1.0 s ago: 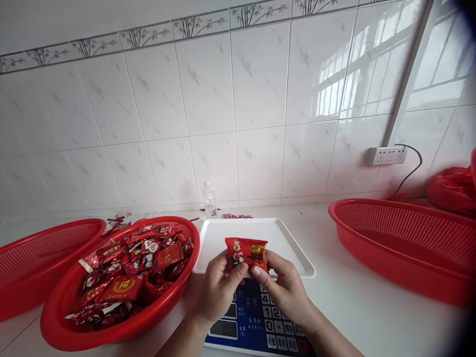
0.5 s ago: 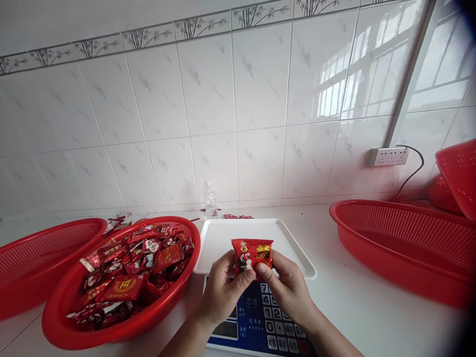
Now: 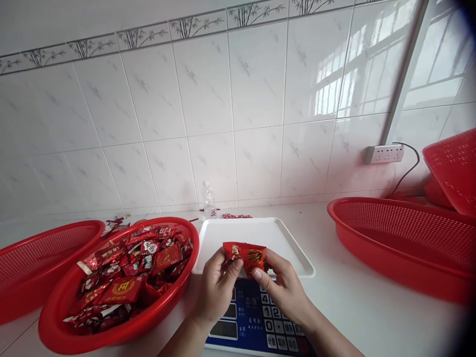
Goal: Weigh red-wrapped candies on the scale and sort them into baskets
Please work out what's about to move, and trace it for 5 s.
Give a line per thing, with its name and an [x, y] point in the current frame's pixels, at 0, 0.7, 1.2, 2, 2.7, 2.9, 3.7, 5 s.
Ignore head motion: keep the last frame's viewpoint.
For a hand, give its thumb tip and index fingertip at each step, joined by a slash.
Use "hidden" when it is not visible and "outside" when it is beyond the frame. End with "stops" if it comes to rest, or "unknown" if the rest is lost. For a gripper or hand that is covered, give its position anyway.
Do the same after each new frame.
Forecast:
red candy packet with cartoon couple: [245, 256] [249, 260] [250, 260] [251, 263] [253, 266] [252, 268] [257, 261] [251, 255]
left hand: [242, 259]/[249, 250] [243, 260]/[250, 262] [246, 262]/[248, 266] [248, 265]/[252, 265] [248, 263]/[252, 268] [246, 261]/[250, 267] [252, 264]/[255, 264] [251, 266]/[249, 281]
right hand: [250, 266]/[248, 268] [249, 264]/[243, 265] [251, 265]/[248, 274] [255, 260]/[251, 272] [256, 259]/[253, 269] [253, 263]/[250, 267] [257, 257]/[255, 265] [254, 278]/[246, 282]

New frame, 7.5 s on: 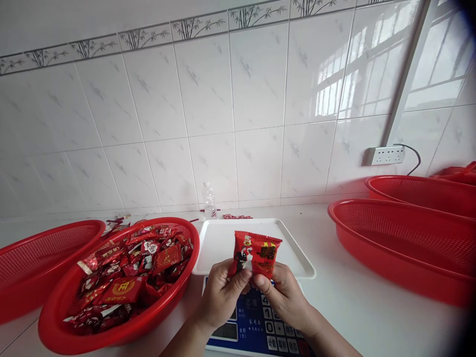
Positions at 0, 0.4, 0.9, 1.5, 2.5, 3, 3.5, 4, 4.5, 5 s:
red candy packet with cartoon couple: [255, 253] [252, 251] [257, 253] [260, 260] [254, 260] [255, 261] [253, 259] [250, 263] [249, 260] [243, 257]
left hand: [251, 267]/[249, 286] [245, 263]/[244, 274] [245, 263]/[245, 268] [245, 264]/[247, 276] [241, 260]/[244, 269] [253, 269]/[253, 268] [250, 265]/[250, 271] [246, 261]/[253, 260] [248, 262]/[252, 259] [243, 259]/[247, 256]
right hand: [256, 277]/[252, 292] [257, 275]/[248, 285] [254, 271]/[253, 291] [260, 273]/[259, 290] [255, 277]/[248, 279] [251, 271]/[244, 277] [251, 266]/[247, 267] [249, 268]/[243, 267] [253, 260]/[248, 268] [247, 268]/[244, 267]

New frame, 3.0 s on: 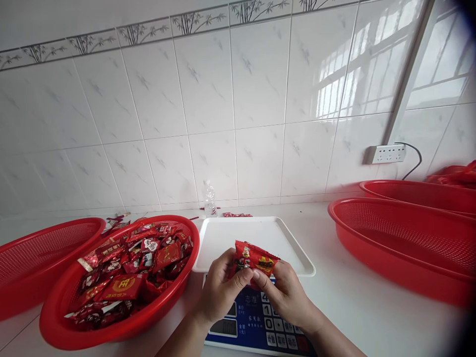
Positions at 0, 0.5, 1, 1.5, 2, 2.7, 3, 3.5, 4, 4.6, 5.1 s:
red candy packet with cartoon couple: [255, 259] [253, 257] [250, 260] [249, 258] [243, 255] [248, 253] [249, 254] [256, 246] [254, 246] [253, 247] [247, 252]
left hand: [253, 266]/[253, 265] [250, 262]/[250, 269] [246, 259]/[253, 258] [248, 260]/[252, 257] [243, 257]/[247, 254] [248, 261]/[248, 271] [248, 261]/[247, 274] [252, 266]/[254, 277] [248, 263]/[249, 278] [241, 260]/[248, 278] [239, 259]/[250, 272]
right hand: [251, 269]/[244, 274] [251, 264]/[247, 265] [249, 266]/[243, 265] [254, 257]/[248, 266] [247, 266]/[244, 264] [253, 270]/[245, 271] [249, 273]/[243, 285] [255, 265]/[249, 277] [254, 268]/[250, 291] [257, 269]/[258, 291] [254, 273]/[255, 295]

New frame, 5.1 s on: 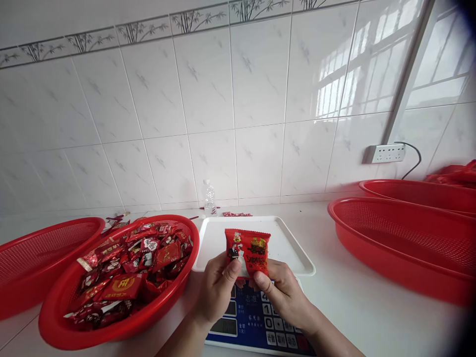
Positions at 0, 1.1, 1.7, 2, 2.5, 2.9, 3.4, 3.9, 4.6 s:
red candy packet with cartoon couple: [247, 251] [250, 257] [249, 260] [249, 261] [248, 260] [252, 263] [251, 264] [254, 260] [246, 247]
left hand: [240, 259]/[250, 272] [246, 259]/[256, 256] [262, 273]/[267, 264] [262, 270]/[270, 266] [253, 266]/[260, 281] [251, 265]/[263, 271] [250, 266]/[260, 271] [252, 265]/[261, 267] [246, 258]/[246, 270]
right hand: [254, 273]/[255, 294] [256, 271]/[257, 285] [258, 266]/[258, 287] [259, 272]/[254, 284] [253, 279]/[255, 291] [250, 279]/[259, 294] [251, 285]/[257, 292] [251, 269]/[257, 288] [251, 268]/[253, 291]

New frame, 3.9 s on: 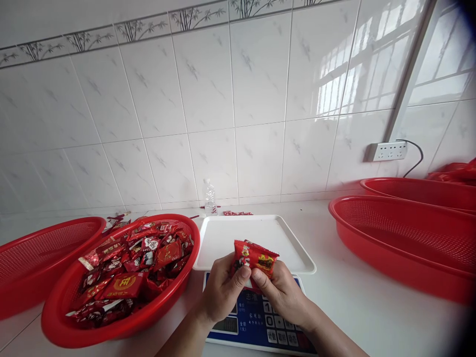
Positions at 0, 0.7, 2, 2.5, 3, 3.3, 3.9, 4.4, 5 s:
red candy packet with cartoon couple: [255, 259] [246, 246] [261, 255] [256, 259] [250, 266] [250, 262] [245, 253] [253, 249] [250, 247]
left hand: [253, 263]/[262, 266] [246, 257]/[247, 268] [255, 267]/[260, 279] [249, 259]/[260, 261] [245, 256]/[256, 258] [245, 256]/[257, 256] [243, 254]/[253, 252] [252, 263]/[249, 280] [252, 261]/[250, 274]
right hand: [252, 268]/[257, 287] [251, 267]/[253, 289] [262, 262]/[263, 285] [265, 262]/[258, 273] [258, 267]/[258, 280] [252, 263]/[249, 273] [254, 270]/[253, 277] [258, 262]/[253, 284] [252, 260]/[251, 273]

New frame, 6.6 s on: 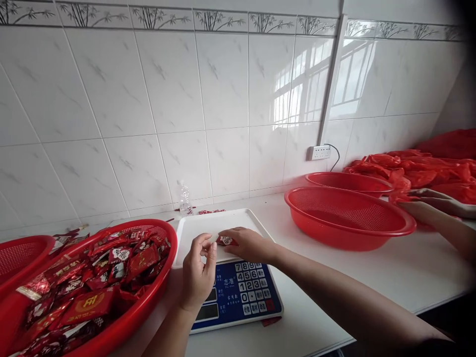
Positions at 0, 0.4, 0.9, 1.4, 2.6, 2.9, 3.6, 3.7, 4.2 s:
small dark red candy packet: [228, 240] [264, 205] [297, 219] [332, 235] hidden hidden hidden hidden hidden
red perforated plastic basket: [345, 217] [345, 217] [347, 211] [347, 209] [307, 211] stops
handful of red-wrapped candies: hidden hidden hidden hidden hidden [150, 271] [190, 220] [199, 224] [201, 237]
left hand: [213, 244]/[212, 237] [218, 247]/[217, 239] [223, 250]/[223, 242] [224, 250]/[224, 243] [165, 281]/[164, 276] [150, 286]/[159, 280] [195, 228]/[198, 219] [207, 227]/[211, 217] [204, 246]/[208, 223]
right hand: [226, 247]/[218, 237] [266, 208]/[259, 207] [313, 228]/[307, 219] [318, 244]/[301, 230] [212, 247]/[201, 233] [223, 231]/[214, 219] [231, 225]/[223, 214] [233, 224]/[225, 214] [234, 229]/[227, 220]

